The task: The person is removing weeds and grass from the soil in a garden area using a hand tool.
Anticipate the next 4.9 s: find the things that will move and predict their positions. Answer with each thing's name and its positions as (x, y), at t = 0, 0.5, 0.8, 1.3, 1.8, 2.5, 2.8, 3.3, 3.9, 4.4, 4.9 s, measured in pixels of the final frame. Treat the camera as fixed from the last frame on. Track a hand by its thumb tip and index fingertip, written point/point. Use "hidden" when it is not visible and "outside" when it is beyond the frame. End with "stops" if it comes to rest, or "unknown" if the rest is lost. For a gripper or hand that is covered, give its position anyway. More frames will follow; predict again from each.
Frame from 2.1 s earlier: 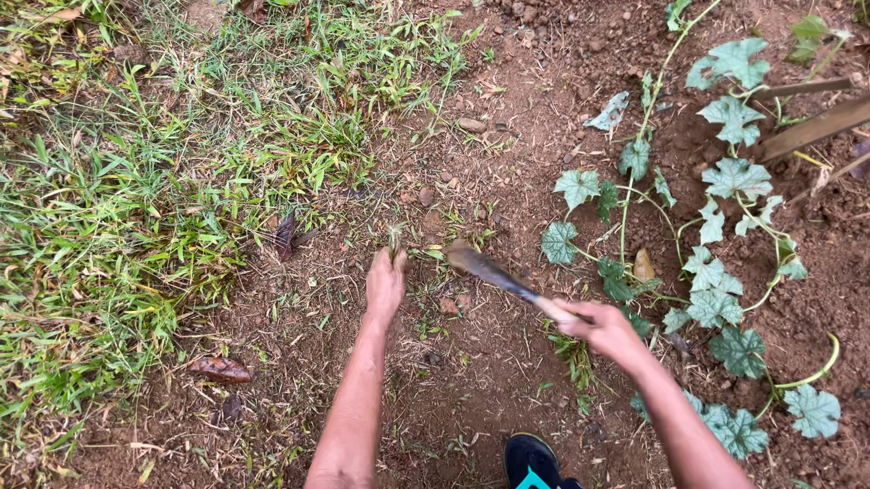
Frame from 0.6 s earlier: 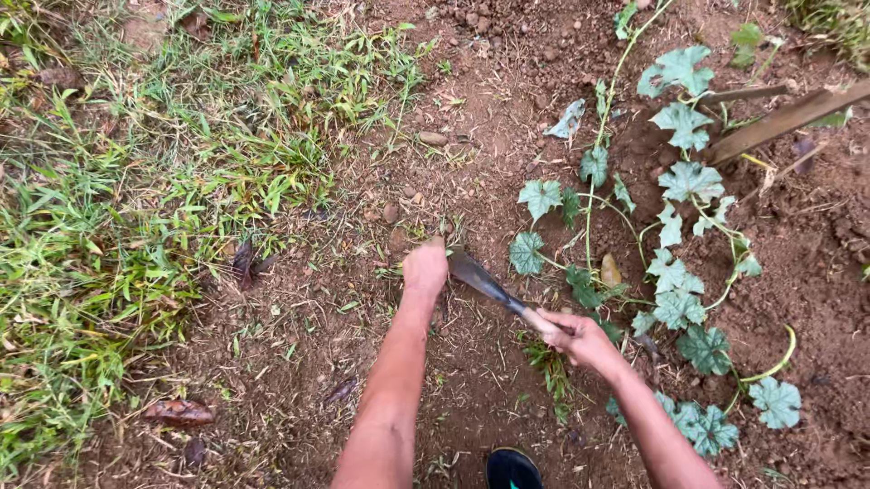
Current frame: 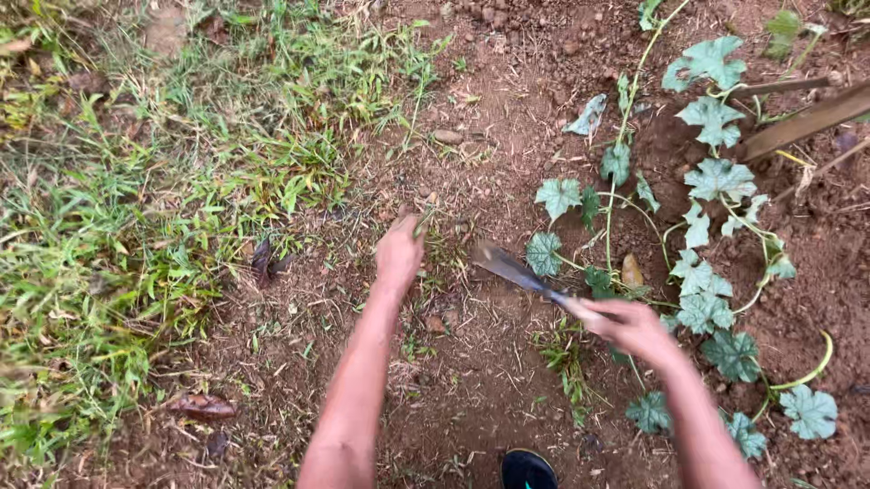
metal weeding blade with wooden handle: (544, 289) (570, 271) (569, 290) (516, 280) (520, 294) (514, 347) (475, 357) (471, 398) (680, 392) (614, 387) (642, 392)
small handful of weed sprigs: (420, 224) (409, 239) (452, 230) (432, 225) (438, 249) (382, 343) (401, 333) (410, 339) (553, 324) (536, 288) (548, 340)
left hand: (423, 230)/(420, 226) (415, 243)/(417, 244) (447, 240)/(452, 241) (448, 230)/(444, 237) (443, 263)/(444, 262) (399, 342)/(384, 335) (402, 341)/(400, 331) (413, 346)/(407, 345) (562, 333)/(541, 316) (545, 307)/(544, 301) (555, 351)/(535, 340)
right hand: (581, 323)/(574, 301) (618, 326)/(611, 295) (619, 338)/(616, 311) (555, 315)/(545, 294) (567, 331)/(564, 315) (578, 388)/(556, 353) (528, 390)/(509, 357) (507, 426)/(492, 397) (747, 457)/(734, 428) (664, 438)/(651, 410) (696, 451)/(688, 418)

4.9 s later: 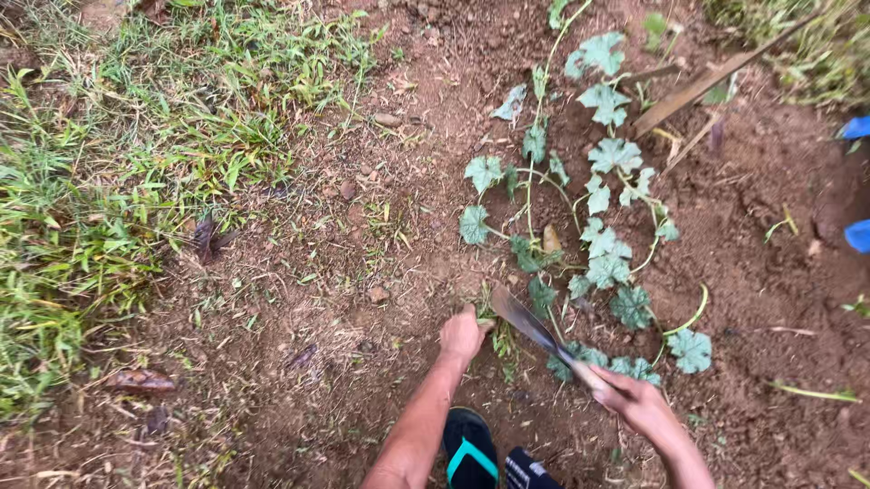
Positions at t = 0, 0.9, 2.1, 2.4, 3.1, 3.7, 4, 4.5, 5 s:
metal weeding blade with wooden handle: (557, 350) (560, 339) (89, 333) (296, 413) (259, 329) (211, 286) (100, 306) (83, 300) (167, 308)
small handful of weed sprigs: (483, 312) (422, 270) hidden hidden hidden hidden hidden hidden hidden
bunch of green grass: hidden hidden hidden hidden (95, 300) (67, 317) (58, 322) (78, 329) (34, 336)
left hand: (487, 322)/(472, 314) (433, 284)/(434, 283) unknown
right hand: (598, 397)/(594, 371) (594, 397)/(590, 373) (313, 386)/(313, 358) (307, 442)/(305, 397) (305, 343)/(301, 321) (244, 297)/(242, 275) (148, 314)/(145, 298) (137, 304)/(125, 292) (211, 322)/(200, 301)

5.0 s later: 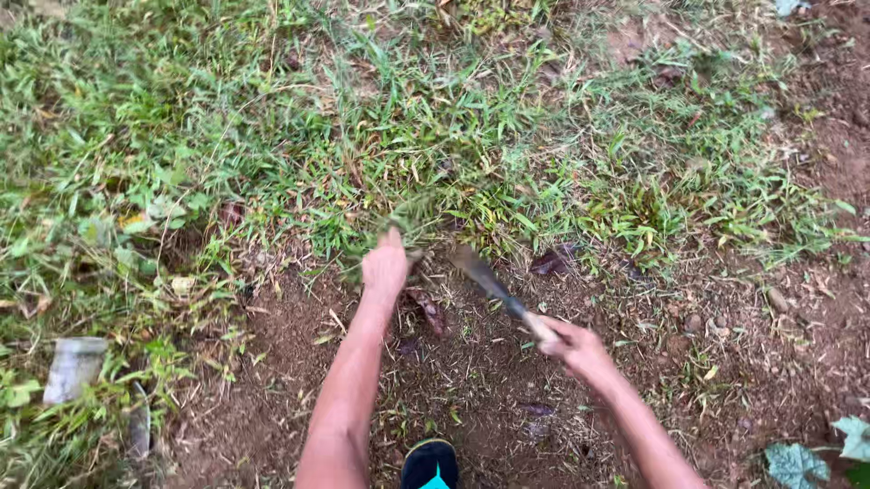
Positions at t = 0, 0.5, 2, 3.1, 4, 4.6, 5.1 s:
metal weeding blade with wooden handle: (511, 303) (450, 289) (432, 272) (514, 312) (512, 302) (503, 289) (496, 283)
bunch of green grass: (397, 231) (386, 245) (379, 255) (474, 292) (433, 233) (419, 229) (415, 228)
left hand: (398, 252)/(393, 246) (382, 265)/(385, 250) (397, 282)/(402, 273) (474, 281)/(479, 300) (426, 247)/(424, 250) (420, 239)/(416, 246) (422, 246)/(412, 247)
right hand: (541, 348)/(537, 319) (479, 328)/(472, 301) (464, 298)/(453, 278) (524, 338)/(524, 317) (534, 340)/(535, 316) (521, 330)/(520, 306) (512, 320)/(513, 297)

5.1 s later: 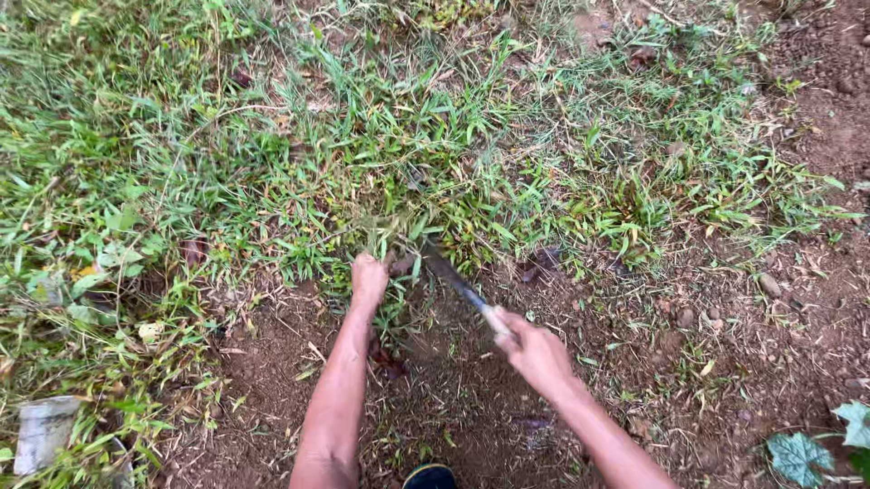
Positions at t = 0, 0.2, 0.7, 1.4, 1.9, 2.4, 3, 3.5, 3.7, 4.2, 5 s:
metal weeding blade with wooden handle: (472, 297) (439, 273) (428, 271) (528, 339) (497, 310) (528, 313) (494, 299) (490, 282) (555, 340) (542, 341) (515, 290)
bunch of green grass: (385, 242) (392, 238) (378, 241) (455, 236) (457, 239) (454, 225) (458, 220) (454, 209) (442, 207) (477, 220) (464, 216)
left hand: (394, 260)/(384, 261) (400, 257)/(392, 261) (385, 252)/(386, 250) (452, 252)/(449, 251) (456, 251)/(448, 252) (458, 247)/(451, 256) (448, 252)/(445, 235) (447, 238)/(441, 224) (441, 235)/(438, 230) (462, 252)/(465, 233) (452, 247)/(451, 228)
right hand: (491, 336)/(491, 309) (458, 302)/(455, 281) (447, 295)/(443, 276) (556, 373)/(554, 349) (520, 343)/(518, 322) (553, 357)/(551, 334) (518, 345)/(518, 321) (510, 312)/(510, 292) (585, 386)/(582, 361) (560, 367)/(553, 351) (535, 317)/(531, 301)

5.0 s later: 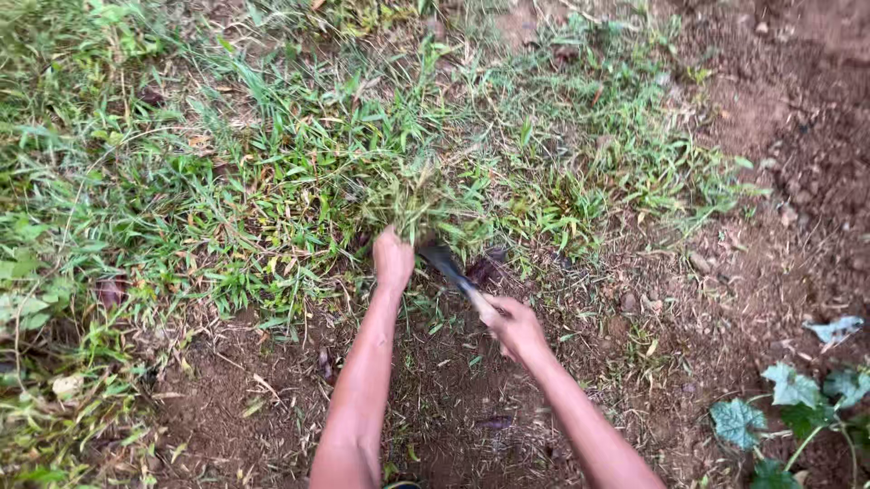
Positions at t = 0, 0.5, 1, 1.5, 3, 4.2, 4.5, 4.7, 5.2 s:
metal weeding blade with wooden handle: (465, 285) (525, 342) (483, 321) (495, 329) (447, 301) (469, 304) (443, 327) (441, 320) (354, 290)
bunch of green grass: (412, 211) (437, 277) (394, 238) (398, 257) (385, 227) (327, 233) (324, 268) (316, 248) (306, 249)
left hand: (401, 244)/(399, 223) (432, 310)/(417, 284) (381, 262)/(384, 269) (383, 283)/(385, 273) (394, 248)/(381, 244) (323, 254)/(321, 257) (298, 278)/(298, 275) (301, 272)/(309, 273) (315, 271)/(314, 274)
right hand: (485, 312)/(482, 295) (563, 387)/(554, 367) (518, 361)/(511, 340) (519, 365)/(512, 348) (479, 328)/(469, 317) (506, 339)/(496, 320) (487, 354)/(476, 333) (478, 354)/(472, 330) (380, 310)/(367, 287)

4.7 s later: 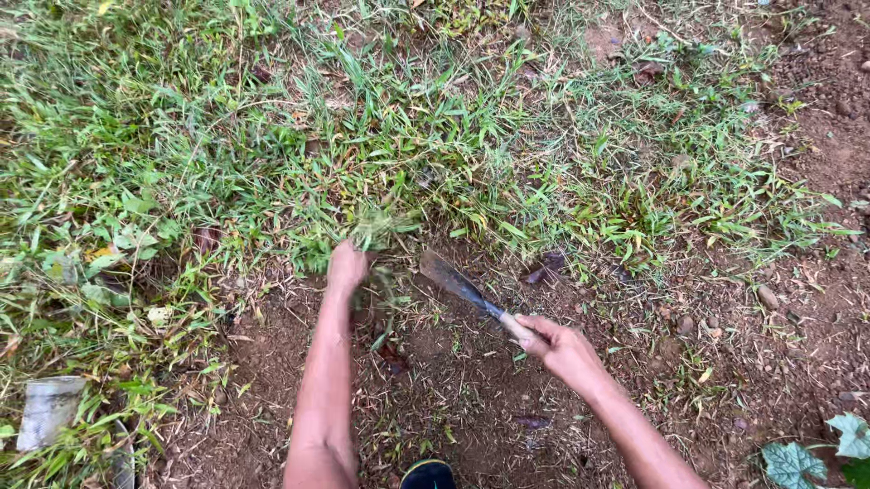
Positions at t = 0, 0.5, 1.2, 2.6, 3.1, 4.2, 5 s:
metal weeding blade with wooden handle: (488, 307) (413, 266) (454, 249) (456, 278) (465, 283) (460, 266) (470, 289)
bunch of green grass: (377, 228) (368, 228) (363, 228) (379, 230) (329, 232) (389, 212) (352, 209)
left hand: (360, 248)/(366, 251) (373, 249)/(371, 252) (367, 256)/(365, 253) (385, 254)/(388, 257) (346, 250)/(352, 246) (390, 240)/(394, 241) (366, 229)/(361, 228)
right hand: (520, 343)/(516, 321) (434, 288)/(425, 265) (485, 284)/(476, 266) (476, 317)/(479, 293) (490, 328)/(492, 303) (482, 303)/(484, 285) (498, 328)/(496, 306)

